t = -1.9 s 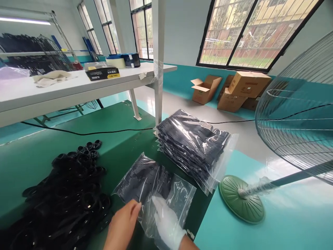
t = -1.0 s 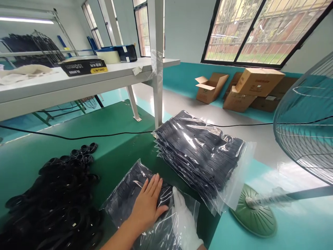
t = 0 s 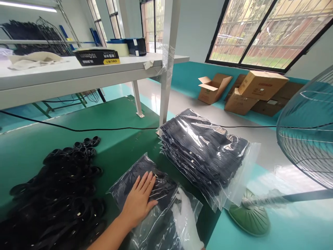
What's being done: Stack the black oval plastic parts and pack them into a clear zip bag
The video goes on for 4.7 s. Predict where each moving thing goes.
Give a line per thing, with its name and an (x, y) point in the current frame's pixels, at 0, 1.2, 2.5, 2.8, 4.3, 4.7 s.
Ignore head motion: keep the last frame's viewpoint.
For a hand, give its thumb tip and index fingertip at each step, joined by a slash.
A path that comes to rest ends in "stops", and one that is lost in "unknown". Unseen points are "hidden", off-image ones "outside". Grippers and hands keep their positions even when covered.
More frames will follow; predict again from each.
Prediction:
clear zip bag with black parts: (153, 200) (150, 211) (154, 211) (161, 214) (156, 230) (156, 230)
left hand: (156, 199)/(155, 176) (146, 240)/outside (118, 222)/(118, 226) (127, 219)/(127, 220) outside outside

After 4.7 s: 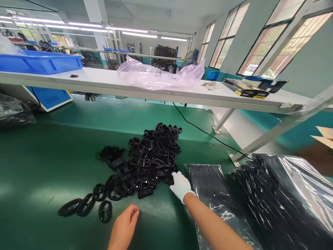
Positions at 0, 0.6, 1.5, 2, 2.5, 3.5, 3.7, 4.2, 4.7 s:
stack of black oval plastic parts: (171, 179) (173, 196) (163, 226) (164, 230) (165, 214) (167, 216) (165, 218) stops
black oval plastic part: hidden hidden hidden hidden (145, 192) (154, 215) (158, 218) hidden hidden
left hand: (137, 211)/(138, 215) (143, 202)/(145, 205) (155, 212)/(168, 209) (154, 205)/(159, 197) (137, 192)/(144, 181) (152, 229)/(159, 202) (162, 232)/(162, 204) (164, 235)/(164, 205) (141, 200)/(142, 196)
right hand: (175, 185)/(173, 175) (170, 197)/(176, 191) (165, 210)/(161, 216) (172, 222)/(157, 218) (161, 220)/(163, 208) (164, 216)/(166, 202) (165, 215)/(167, 203) (162, 219)/(167, 203) (161, 219)/(166, 204)

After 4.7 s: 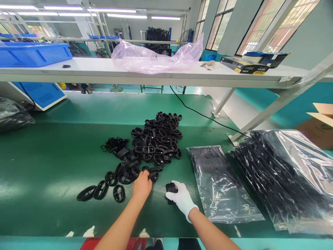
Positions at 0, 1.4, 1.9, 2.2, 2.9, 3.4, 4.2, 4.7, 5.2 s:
black oval plastic part: (146, 172) (162, 196) hidden hidden hidden hidden hidden hidden hidden
black oval plastic part: hidden (148, 185) (148, 185) (148, 185) (158, 196) (164, 191) hidden hidden hidden
black oval plastic part: hidden (158, 175) (158, 175) (158, 175) (158, 175) (158, 175) (157, 188) (160, 192) (161, 193)
left hand: (149, 180)/(150, 177) (165, 207)/(163, 184) (163, 205)/(163, 185) (143, 189)/(148, 186) (155, 208)/(159, 185) (167, 203)/(165, 181) (156, 197)/(156, 194) (159, 204)/(162, 182) (163, 204)/(162, 184)

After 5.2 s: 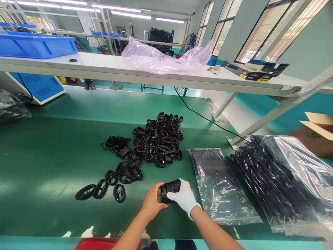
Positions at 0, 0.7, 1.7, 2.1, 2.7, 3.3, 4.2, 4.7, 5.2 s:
clear zip bag with black parts: (219, 185) (219, 185) (219, 185) (219, 185) (219, 185) (223, 179) (221, 180) (219, 179) (219, 175)
stack of black oval plastic parts: (170, 191) (169, 190) (169, 188) (169, 186) (256, 247) (238, 209) (215, 186) (211, 185) (211, 180)
left hand: (164, 206)/(164, 185) (167, 206)/(163, 187) (161, 200)/(162, 186) (165, 195)/(162, 182) (217, 213)/(222, 198) (212, 209)/(212, 212) unknown
right hand: (171, 194)/(177, 182) (170, 198)/(179, 174) (165, 197)/(179, 176) (167, 191)/(179, 173) outside/(256, 227) (239, 215)/(242, 192) (213, 192)/(222, 175) (213, 194)/(219, 174) (214, 187)/(218, 173)

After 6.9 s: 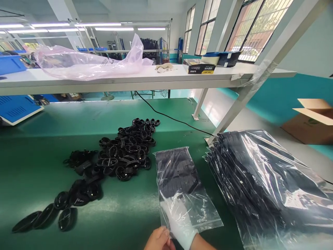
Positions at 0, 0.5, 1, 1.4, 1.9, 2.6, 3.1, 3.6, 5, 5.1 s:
left hand: (168, 223)/(168, 239) (165, 228)/(164, 244) (164, 225)/(162, 240) (164, 226)/(161, 241) unknown
right hand: (160, 207)/(162, 204) (159, 203)/(161, 201) (169, 200)/(171, 197) (174, 202)/(172, 201) (182, 200)/(175, 192) (176, 187)/(172, 177) (173, 189)/(169, 178) (170, 186)/(166, 175) (169, 200)/(165, 189) (175, 208)/(169, 199)

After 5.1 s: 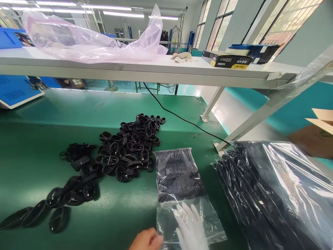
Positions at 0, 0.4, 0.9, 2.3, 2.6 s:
clear zip bag with black parts: (184, 194) (182, 194) (181, 195) (193, 198) (195, 196)
left hand: (159, 228)/(156, 238) (160, 183)/(159, 186) (161, 181)/(159, 182) (194, 206)/(196, 185) (192, 203)/(197, 185)
right hand: (180, 221)/(174, 210) (188, 233)/(185, 215) (222, 232)/(223, 217) (209, 207)/(206, 192) (206, 205)/(204, 188)

